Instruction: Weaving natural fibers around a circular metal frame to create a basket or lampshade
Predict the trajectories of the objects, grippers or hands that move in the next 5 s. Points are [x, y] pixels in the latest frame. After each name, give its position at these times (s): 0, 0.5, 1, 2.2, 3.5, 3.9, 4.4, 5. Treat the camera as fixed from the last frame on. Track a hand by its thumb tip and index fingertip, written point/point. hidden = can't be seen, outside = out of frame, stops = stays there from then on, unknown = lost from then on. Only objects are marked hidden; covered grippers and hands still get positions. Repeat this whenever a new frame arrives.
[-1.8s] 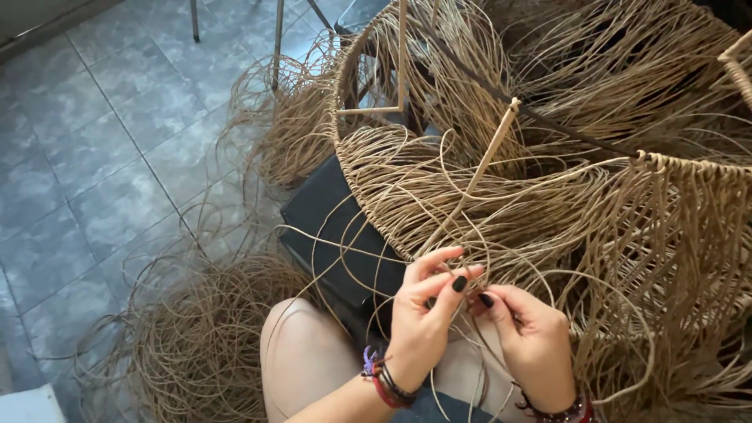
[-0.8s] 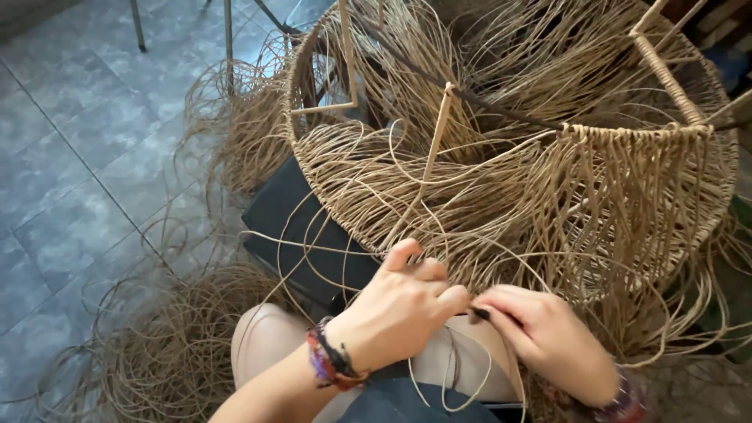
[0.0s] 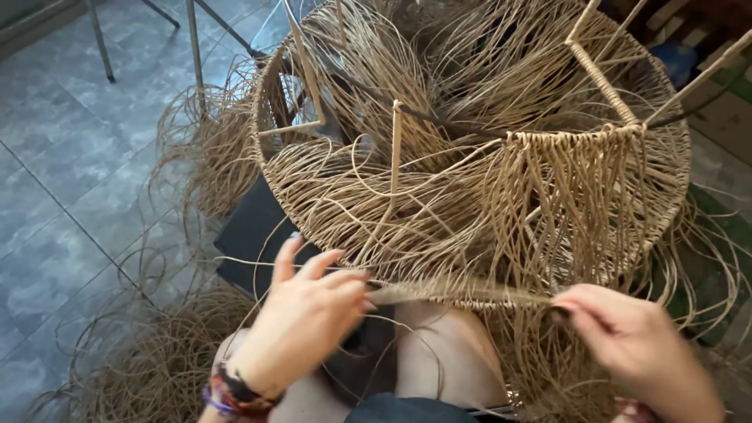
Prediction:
bunch of tan fiber strands: [464, 293] [456, 278] [450, 291] [453, 279] [441, 243] [440, 222] [459, 110] [480, 182]
left hand: [373, 308]/[370, 295] [365, 300]/[363, 277] [390, 308]/[388, 263] [386, 286]/[383, 295] [370, 236]/[364, 242] [368, 206]/[366, 216] [444, 173]/[457, 156] [456, 200]/[444, 214]
right hand: [558, 318]/[543, 311] [552, 306]/[536, 297] [519, 296]/[507, 298] [522, 287]/[510, 295] [523, 257]/[507, 251] [523, 250]/[509, 239] [498, 125]/[494, 102] [484, 207]/[468, 207]

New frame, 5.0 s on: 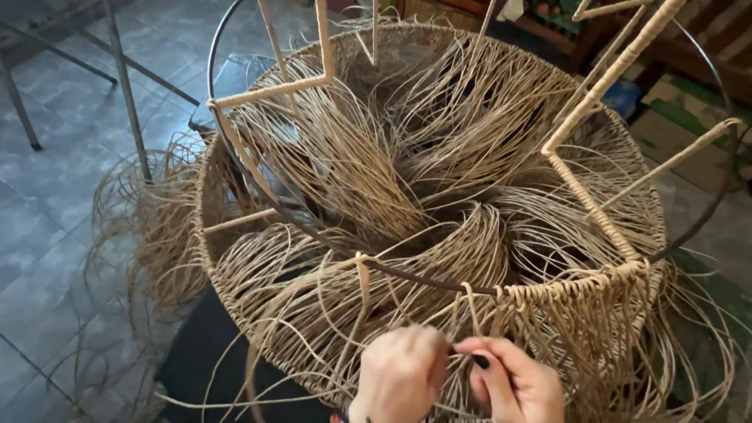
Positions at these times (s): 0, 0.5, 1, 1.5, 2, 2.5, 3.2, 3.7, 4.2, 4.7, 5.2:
left hand: [444, 343]/[432, 358] [478, 298]/[473, 298] [458, 357]/[456, 348] [469, 350]/[467, 346] [470, 359]/[472, 357] [450, 370]/[454, 376] outside [474, 371]/[471, 396] [471, 410]/[473, 422] [468, 392]/[460, 404] [470, 371]/[476, 388]
right hand: [479, 353]/[458, 344] [473, 330]/[483, 340] [479, 345]/[467, 339] [496, 347]/[475, 346] [488, 350]/[478, 342] [480, 346]/[470, 330] [485, 343]/[471, 329] [487, 339]/[470, 328] [487, 338]/[470, 323] [489, 341]/[471, 326] [488, 338]/[488, 328]

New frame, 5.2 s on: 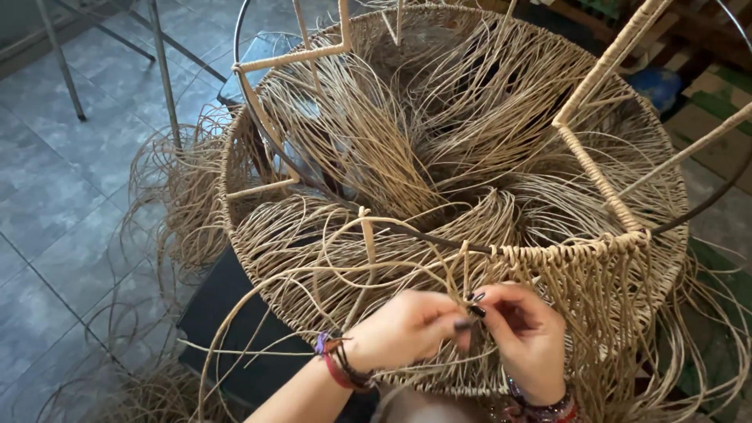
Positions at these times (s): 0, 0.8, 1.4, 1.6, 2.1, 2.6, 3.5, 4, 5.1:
bunch of tan fiber strands: [458, 282] [454, 282] [453, 283] [453, 281] [448, 278] [454, 260] [448, 258] [439, 261] [482, 273]
left hand: [461, 338]/[465, 355] [455, 351]/[456, 360] [450, 348]/[458, 354] [441, 373]/[428, 369] [418, 290]/[433, 282] [426, 173]/[432, 211] [400, 133]/[400, 171] [403, 291]/[408, 337] [467, 360]/[493, 348]
right hand: [481, 309]/[481, 298] [478, 307]/[481, 298] [477, 308]/[480, 299] [478, 310]/[481, 300] [467, 315]/[468, 307] [461, 292]/[468, 336] [443, 301]/[445, 346] [430, 351]/[424, 347] [486, 271]/[485, 244]

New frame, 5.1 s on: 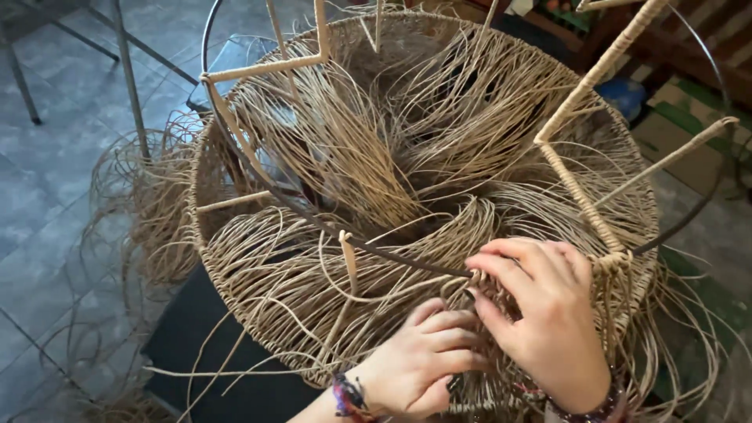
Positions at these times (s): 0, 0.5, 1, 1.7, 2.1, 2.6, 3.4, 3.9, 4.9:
left hand: [458, 384]/[483, 368] [446, 322]/[430, 266] [455, 342]/[436, 292] [463, 295]/[468, 271] [454, 295]/[458, 272] [459, 300]/[459, 277] [455, 304]/[461, 281] [454, 304]/[457, 302] [451, 308]/[453, 308]
right hand: [476, 291]/[474, 264] [479, 359]/[477, 332] [544, 373]/[540, 339] [599, 331]/[612, 289] [602, 328]/[616, 282] [591, 339]/[608, 286] [584, 347]/[593, 291] [574, 339]/[581, 293] [546, 362]/[553, 302]

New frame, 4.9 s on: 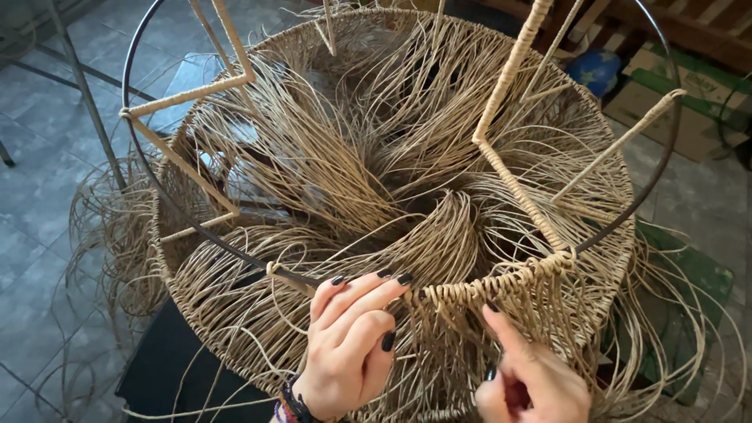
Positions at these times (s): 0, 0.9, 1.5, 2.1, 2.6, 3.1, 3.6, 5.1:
left hand: [381, 337]/[390, 333] [379, 336]/[392, 334] [380, 335]/[393, 334] [380, 334]/[394, 334] [380, 333]/[394, 335] [382, 336]/[393, 336] [381, 336]/[393, 336] outside
right hand: [496, 377]/[494, 315] [489, 373]/[492, 311] [478, 381]/[474, 314] [468, 382]/[464, 314] [471, 382]/[464, 310] [467, 389]/[453, 311] [463, 387]/[452, 312] outside

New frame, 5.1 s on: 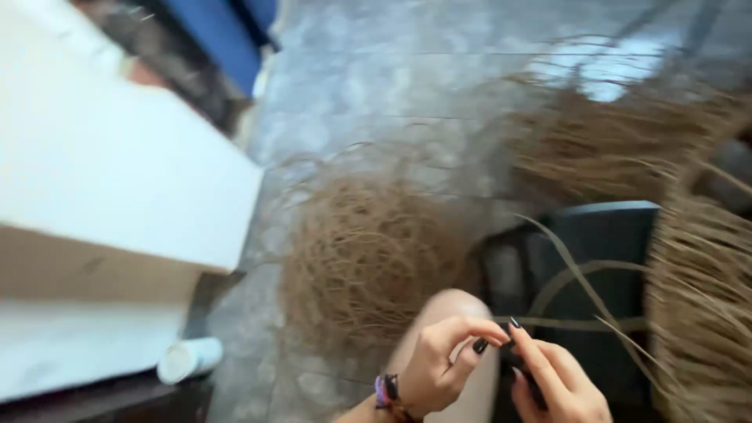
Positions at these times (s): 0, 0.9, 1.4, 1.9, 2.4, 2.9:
bunch of tan fiber strands: hidden [370, 254] [367, 254] [397, 280] [383, 295] [390, 308]
left hand: [478, 347]/[501, 340] [363, 264]/[364, 259] [374, 344]/[385, 339] [374, 271]/[394, 268] [298, 230]/[304, 243] [386, 276]/[408, 278]
right hand: [524, 367]/[514, 329] [384, 270]/[382, 249] [376, 263]/[358, 276] [430, 306]/[421, 333] [456, 327]/[448, 340] [411, 338]/[391, 339]

